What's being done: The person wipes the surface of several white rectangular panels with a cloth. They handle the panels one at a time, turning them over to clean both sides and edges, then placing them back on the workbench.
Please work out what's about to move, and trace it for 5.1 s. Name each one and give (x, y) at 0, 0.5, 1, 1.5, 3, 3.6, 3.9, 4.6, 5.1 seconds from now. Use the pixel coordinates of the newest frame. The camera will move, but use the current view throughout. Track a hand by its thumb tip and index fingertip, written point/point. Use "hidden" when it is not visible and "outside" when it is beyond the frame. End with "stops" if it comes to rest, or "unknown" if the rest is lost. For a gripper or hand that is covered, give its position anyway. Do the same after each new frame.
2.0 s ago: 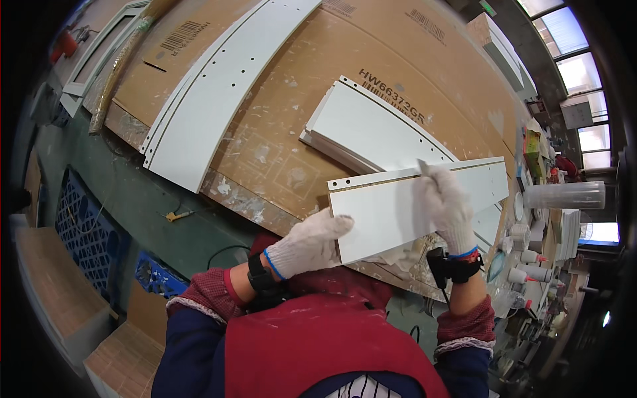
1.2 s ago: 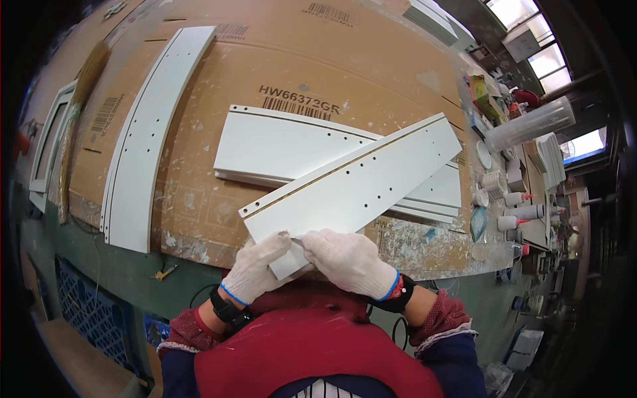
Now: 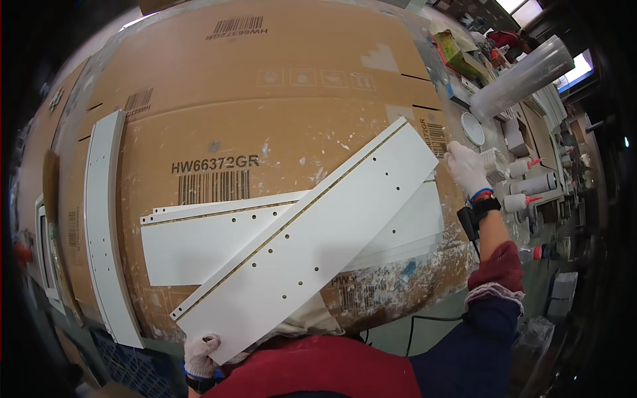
white grooved panel: (286, 254) (291, 261) (284, 253) (260, 226) (274, 227) stops
small metal scraper blade: (446, 151) (447, 151) (436, 176) (328, 235) (339, 98) (281, 118) (314, 115) (388, 114) (390, 113)
left hand: (211, 340)/(216, 326) (182, 332)/(180, 318) (218, 332)/(208, 314) (188, 338)/(190, 337) (187, 348)/(186, 332) (185, 345)/(183, 330) (186, 342)/(184, 328) (183, 335)/(182, 323) (184, 334)/(183, 322)
right hand: (443, 152)/(446, 152) (449, 156)/(452, 156) (439, 187)/(435, 187) (340, 250)/(335, 242) (347, 112)/(351, 111) (306, 124)/(301, 116) (356, 112)/(359, 110) (386, 128)/(390, 127) (392, 127)/(394, 122)

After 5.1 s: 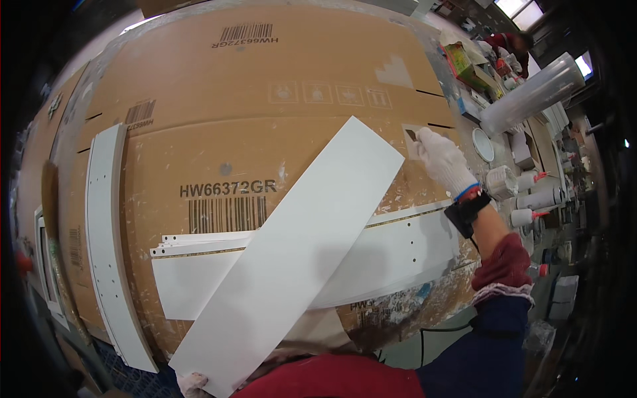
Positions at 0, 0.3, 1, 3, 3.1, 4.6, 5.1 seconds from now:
white grooved panel: (287, 251) (281, 252) (278, 247) (271, 301) (264, 312) (277, 259) (270, 249)
small metal scraper blade: (411, 134) (383, 151) (378, 151) (198, 322) (209, 306) (355, 308) (361, 315)
left hand: (198, 356)/(196, 343) (199, 356)/(196, 344) (193, 358)/(189, 346) (269, 374)/(255, 337) (267, 376)/(254, 338) (209, 362)/(213, 343) (188, 367)/(193, 357)
right hand: (413, 149)/(415, 144) (394, 162)/(397, 159) (389, 166)/(391, 162) (223, 326)/(220, 315) (229, 314)/(229, 303) (361, 312)/(366, 305) (432, 285)/(433, 280)

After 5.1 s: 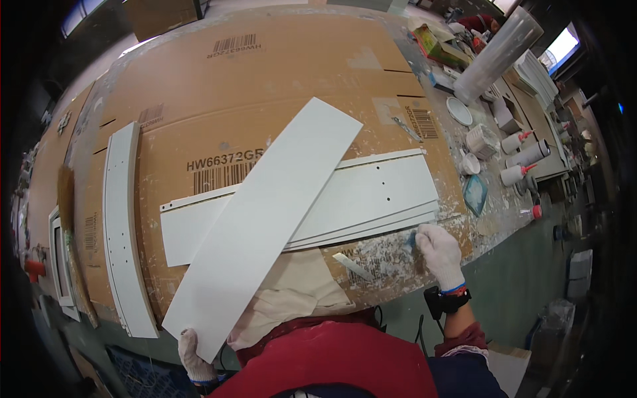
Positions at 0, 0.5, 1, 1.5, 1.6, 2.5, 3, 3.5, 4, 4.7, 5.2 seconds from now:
white grooved panel: (267, 217) (262, 217) (266, 223) (270, 226) (270, 227) (270, 223) (271, 224) (264, 240) (274, 262) (262, 249) (279, 225)
small metal scraper blade: (350, 265) (350, 265) (350, 265) (350, 265) (350, 265) (350, 265) (350, 265) (350, 265) (350, 265) (338, 258) (350, 268)
small blue block: (412, 239) (411, 240) (389, 136) (371, 123) (373, 116) (374, 120) (417, 179) (401, 234) hidden hidden hidden
cream wiping cloth: (294, 289) (294, 289) (294, 289) (294, 289) (294, 289) (294, 289) (294, 289) (294, 289) (294, 289) (294, 289) (273, 318)
left hand: (187, 332)/(194, 325) (183, 335)/(190, 325) (182, 338)/(189, 337) (182, 340)/(188, 338) (183, 340)/(189, 339) (184, 338)/(190, 333) (187, 337)/(194, 327) (188, 355)/(178, 346) (177, 328)/(163, 313) (187, 325)/(199, 308) (226, 312)/(236, 297)
right hand: (420, 237)/(422, 234) (404, 244)/(414, 246) (391, 141)/(389, 134) (370, 126)/(369, 120) (372, 124)/(372, 117) (369, 125)/(370, 116) (414, 186)/(410, 163) (419, 218)/(411, 216) (363, 215)/(353, 208) (350, 275)/(347, 266) (298, 310)/(284, 295)

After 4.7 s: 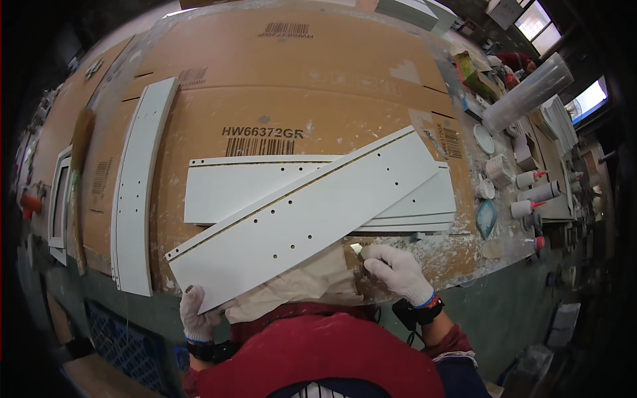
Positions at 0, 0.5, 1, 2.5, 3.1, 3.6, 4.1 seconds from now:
white grooved panel: (284, 226) (321, 199) (327, 199) (321, 199) (317, 199) (310, 203) (198, 191)
small metal scraper blade: (357, 249) (367, 260) stops
cream wiping cloth: (304, 286) (278, 297) (221, 259) (443, 101) (225, 218) (279, 314) (319, 286)
left hand: (187, 286)/(204, 272) (234, 280)/(247, 268) (248, 284)/(244, 264) (231, 269)/(250, 258) (201, 256)/(232, 228) (236, 269)/(250, 245) (134, 308)/(132, 294)
right hand: (366, 266)/(363, 258) (304, 293)/(294, 275) (264, 285)/(256, 275) (446, 88)/(444, 90) (255, 241)/(238, 219) (318, 306)/(302, 295) (341, 284)/(330, 275)

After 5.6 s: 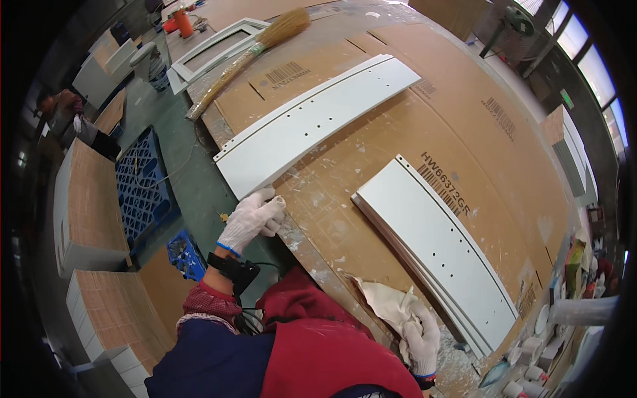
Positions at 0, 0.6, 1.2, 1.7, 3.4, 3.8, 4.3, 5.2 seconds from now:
white grooved panel: (443, 244) (443, 244) (426, 251) (420, 271) (397, 270) (426, 268) (437, 263) (449, 251)
cream wiping cloth: (390, 306) (383, 312) (383, 317) (364, 301) (531, 281) (398, 255) (529, 299) (487, 289)
left hand: (280, 200)/(281, 203) (363, 184)/(352, 148) (343, 201)/(340, 181) (327, 248)/(337, 244) (302, 268)/(309, 255) (318, 275)/(329, 262) (338, 282)/(342, 274) (360, 306)/(368, 298)
right hand: (409, 326)/(414, 309) (415, 345)/(441, 323) (494, 333)/(508, 323) (378, 321)/(387, 301) (535, 270)/(536, 271) (408, 284)/(407, 272) (525, 306)/(534, 298) (456, 343)/(464, 332)

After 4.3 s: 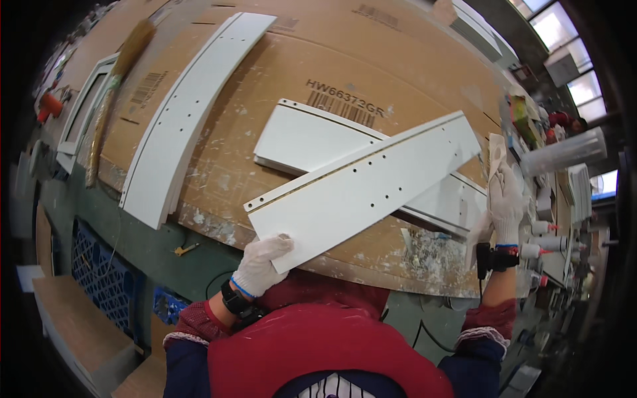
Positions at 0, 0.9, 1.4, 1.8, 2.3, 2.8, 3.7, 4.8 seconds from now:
white grooved panel: (378, 179) (385, 164) (389, 166) (391, 169) (389, 172) (389, 169) (382, 175) (357, 188)
small blue block: hidden (442, 237) (399, 247) (334, 259) (314, 245) (315, 242) (316, 256) (412, 259)
cream wiping cloth: (495, 169) (446, 179) stops
left hand: (292, 250)/(292, 240) (329, 261)/(331, 248) (338, 269)/(359, 252) (358, 268)/(364, 259) (367, 261)/(369, 251) (374, 260)/(377, 242) (364, 264)/(369, 252) (250, 272)/(254, 252)
right hand: (495, 178)/(500, 165) (446, 243)/(447, 229) (448, 249)/(451, 240) (345, 270)/(335, 247) (329, 257)/(306, 230) (330, 254)/(306, 232) (327, 260)/(317, 239) (417, 257)/(419, 243)

